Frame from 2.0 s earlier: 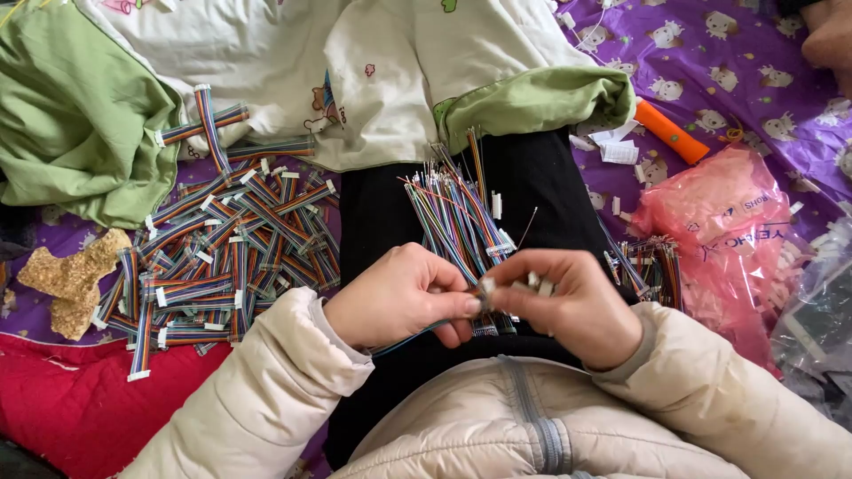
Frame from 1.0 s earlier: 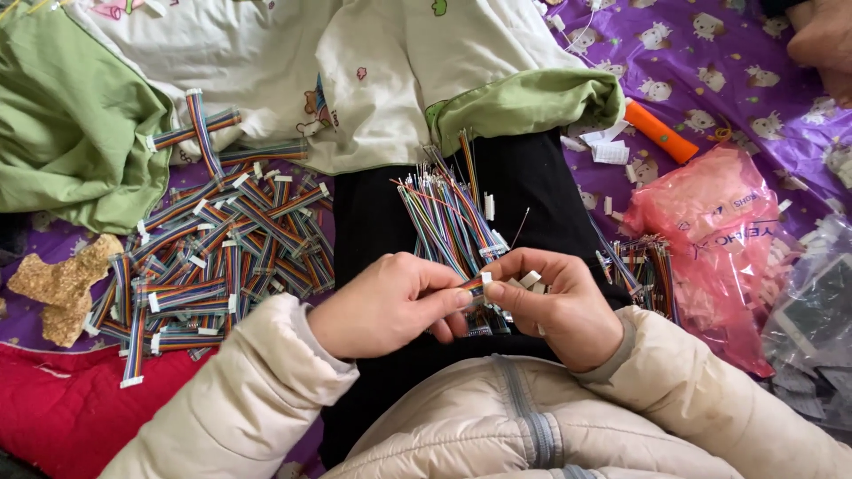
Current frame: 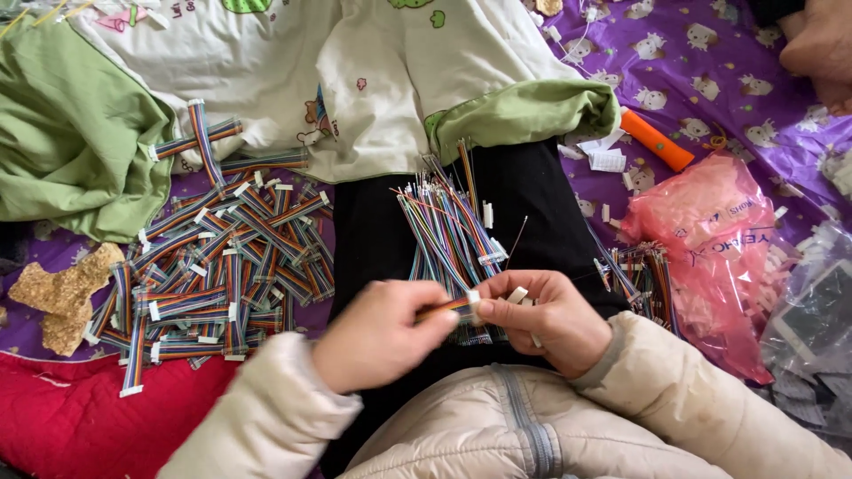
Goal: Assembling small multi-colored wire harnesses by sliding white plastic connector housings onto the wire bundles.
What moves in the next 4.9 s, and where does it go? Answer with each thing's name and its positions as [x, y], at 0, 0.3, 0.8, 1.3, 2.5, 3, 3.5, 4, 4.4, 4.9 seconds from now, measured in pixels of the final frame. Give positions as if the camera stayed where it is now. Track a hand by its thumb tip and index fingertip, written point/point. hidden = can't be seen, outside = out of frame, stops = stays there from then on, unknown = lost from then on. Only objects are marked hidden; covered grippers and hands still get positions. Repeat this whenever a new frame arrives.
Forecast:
rainbow ribbon cable: [429, 314] [211, 274] stops
rainbow ribbon cable: hidden hidden [476, 214] [467, 205] [466, 221] [459, 237] [449, 251] [474, 272] [481, 272] [478, 284]
white plastic connector housing: [474, 303] [259, 242] stops
handful of white connector housings: [520, 298] [530, 292] [546, 282] [539, 288] [534, 298] [532, 299] [527, 315] [518, 285] [522, 286] [523, 299]
left hand: [446, 320]/[446, 328] [386, 269]/[397, 251] [494, 246]/[506, 237] [490, 279]/[510, 266] [485, 278]/[505, 266] [459, 236]/[478, 243] [426, 221]/[448, 216] [480, 240]/[491, 230] [469, 251]/[462, 268] [438, 224]/[421, 233]
right hand: [480, 307]/[482, 305] [519, 258]/[515, 268] [521, 241]/[519, 283] [499, 292]/[486, 298] [494, 307]/[491, 315] [490, 308]/[488, 316] [487, 331]/[481, 335] [472, 292]/[478, 308] [482, 295]/[481, 307] [479, 308]/[470, 321]

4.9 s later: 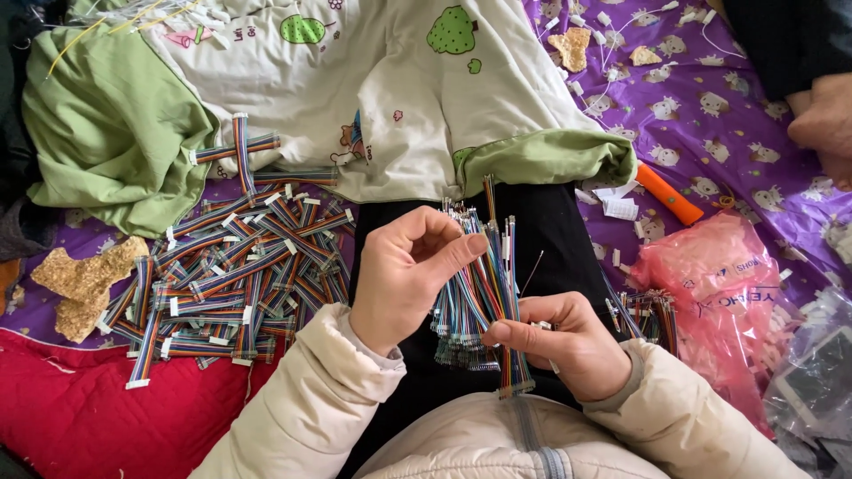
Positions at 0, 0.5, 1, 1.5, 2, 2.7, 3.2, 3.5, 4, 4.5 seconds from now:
rainbow ribbon cable: [507, 309] [508, 309] [506, 308] [500, 315] [497, 316] [488, 343] [483, 345] [481, 346] [485, 351] [474, 336]
handful of white connector housings: [545, 329] [543, 327] [542, 329] [535, 334] [530, 338] [583, 305] [575, 295] [575, 298] [564, 301] [562, 319]
left hand: [481, 249]/[464, 255] [489, 266]/[489, 256] [487, 264]/[494, 242] [488, 263]/[504, 248] [513, 278]/[526, 270] [527, 312]/[539, 297] [522, 309]/[530, 305] [523, 306]/[529, 307] [517, 318]/[528, 312] [512, 291]/[518, 298]
right hand: [502, 332]/[491, 345] [503, 334]/[492, 346] [500, 334]/[490, 344] [494, 341]/[483, 348] [491, 344]/[479, 346] [530, 276]/[516, 287] [527, 275]/[521, 296] [520, 272]/[512, 290] [507, 289]/[500, 304] [546, 248]/[514, 270]

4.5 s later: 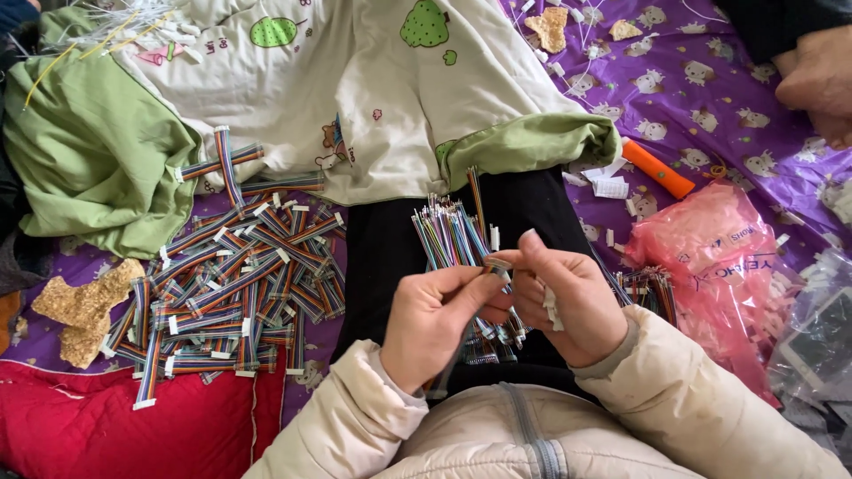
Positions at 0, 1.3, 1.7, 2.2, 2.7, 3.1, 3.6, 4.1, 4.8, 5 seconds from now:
rainbow ribbon cable: [463, 330] [452, 328] [442, 327] [453, 324] [451, 327] [455, 344] [438, 345] stops
white plastic connector housing: hidden [495, 275] [510, 291] [520, 279] [501, 290] [493, 300] [505, 303] [504, 310] [499, 314] [497, 308]
handful of white connector housings: [551, 306] [531, 313] [536, 317] [538, 308] [543, 318] [549, 324] [556, 330] [561, 336] [545, 308] [545, 303]
left hand: [498, 282]/[505, 288] [499, 297]/[500, 303] [484, 294]/[489, 304] [496, 308]/[497, 316] [496, 317]/[498, 325] [498, 335]/[498, 343] [484, 332]/[483, 341] stops
right hand: [531, 235]/[500, 260] [506, 282]/[474, 265] [515, 293]/[498, 271] [507, 294]/[497, 284] [508, 306]/[493, 306] [502, 308]/[479, 301] [524, 309]/[508, 304] [525, 319]/[506, 309] [515, 326]/[507, 313] [512, 319]/[506, 306]

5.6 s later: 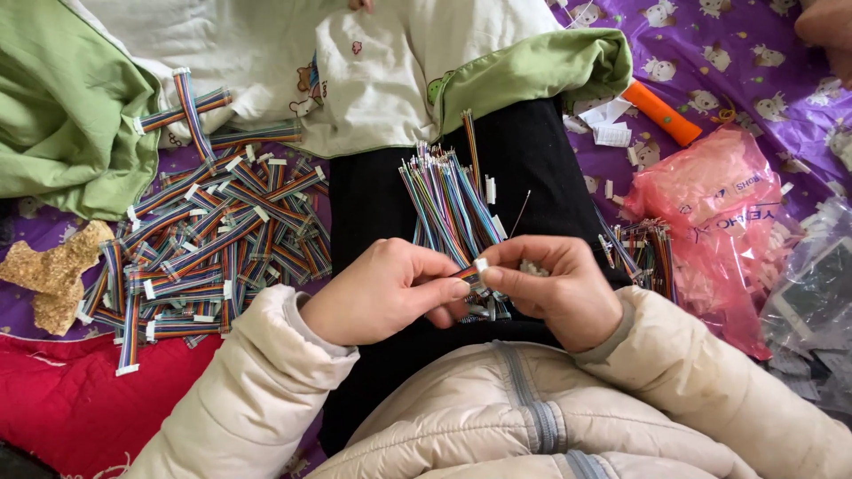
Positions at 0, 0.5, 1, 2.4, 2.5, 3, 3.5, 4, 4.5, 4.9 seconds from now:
rainbow ribbon cable: [433, 293] [428, 285] [438, 273] [250, 270] stops
rainbow ribbon cable: hidden hidden hidden [475, 251] [492, 213] [465, 210] [456, 218] [439, 219] [447, 227] [427, 243]
white plastic connector housing: [481, 269] [475, 268] [483, 256] [258, 215] stops
handful of white connector housings: [534, 269] [524, 269] [526, 263] [557, 315] [557, 315] [556, 311] hidden hidden hidden hidden
left hand: [457, 291]/[465, 309] [455, 285]/[460, 307] [457, 282]/[456, 297] [490, 308]/[508, 293] [500, 335]/[499, 280] [486, 281]/[517, 256] [497, 280]/[513, 255] [486, 248]/[501, 240] [465, 221]/[482, 228] [382, 170]/[408, 165]
right hand: [492, 278]/[491, 267] [485, 274]/[483, 267] [484, 264]/[484, 256] [514, 287]/[533, 324] [525, 291]/[523, 314] [514, 284]/[530, 304] [495, 287]/[490, 306] [488, 273]/[486, 299] [485, 286]/[485, 305] [473, 330]/[466, 343]

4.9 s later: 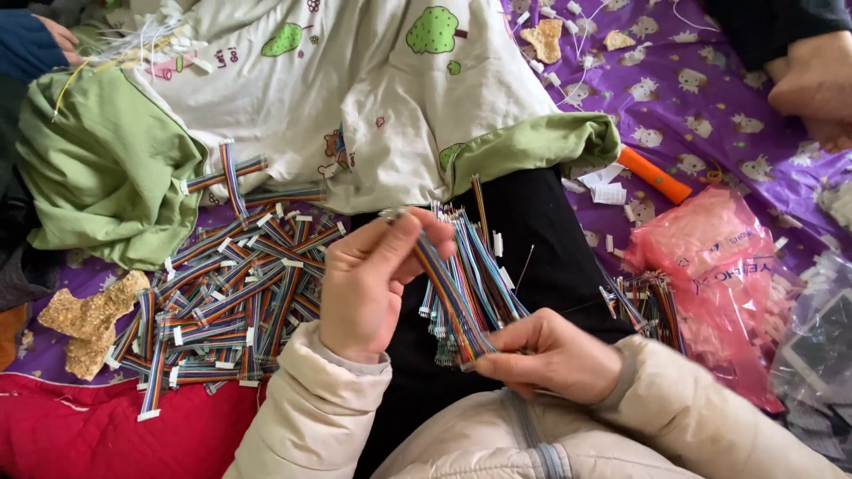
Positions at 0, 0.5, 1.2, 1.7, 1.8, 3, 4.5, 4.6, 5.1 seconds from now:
rainbow ribbon cable: [443, 287] [475, 347] [466, 344] [473, 347] [473, 348] [469, 342] [438, 327] [445, 343] [449, 348]
white plastic connector housing: hidden hidden hidden hidden hidden hidden [504, 282] [497, 287] [490, 301]
handful of white connector housings: hidden hidden [562, 289] hidden hidden [558, 290] [534, 311] [535, 313] [530, 332]
left hand: [408, 224]/[429, 220] [505, 312]/[514, 318] [499, 305]/[498, 307] [499, 309]/[501, 307] [497, 308]/[502, 304] [501, 303]/[502, 307] [467, 276]/[476, 300] [486, 307]/[489, 326] [493, 312]/[498, 328]
right hand: [485, 370]/[478, 383] [517, 274]/[490, 288] [513, 276]/[501, 278] [511, 278]/[495, 285] [511, 278]/[497, 287] [514, 281]/[509, 282] [516, 283]/[488, 263] [508, 288]/[488, 275] [503, 296]/[483, 294]

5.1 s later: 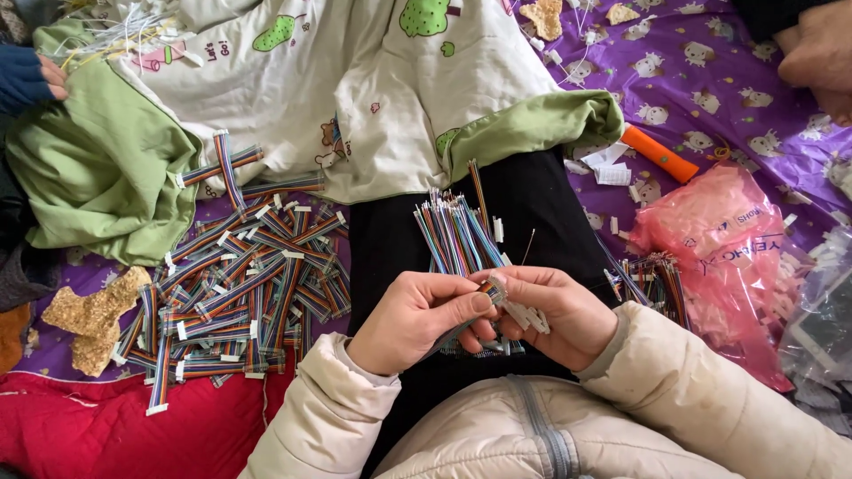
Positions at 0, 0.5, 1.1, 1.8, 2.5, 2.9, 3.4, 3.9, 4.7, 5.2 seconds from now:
rainbow ribbon cable: [445, 335] [439, 330] [442, 337] [427, 345] [423, 344] [423, 344] [423, 341] [426, 344] [431, 336] [435, 337]
white plastic connector housing: [486, 286] [482, 287] [477, 287] [493, 299] [490, 300] stops
handful of white connector housings: [527, 317] [534, 319] [521, 321] [546, 320] [549, 322] [550, 322] [534, 297] stops
left hand: [488, 297]/[493, 314] [481, 291]/[485, 305] [483, 308]/[485, 320] [476, 325]/[475, 339] [470, 326]/[468, 340] [469, 325]/[468, 339] [467, 328]/[464, 339] [468, 326]/[463, 336] [459, 326]/[464, 346] [460, 324]/[465, 342]
right hand: [498, 281]/[479, 280] [496, 292]/[481, 283] [495, 292]/[483, 290] [508, 306]/[493, 298] [504, 312]/[493, 298] [505, 309]/[493, 299] [499, 320]/[494, 307] [496, 313]/[493, 304] [497, 310]/[496, 304] [489, 310]/[488, 301]

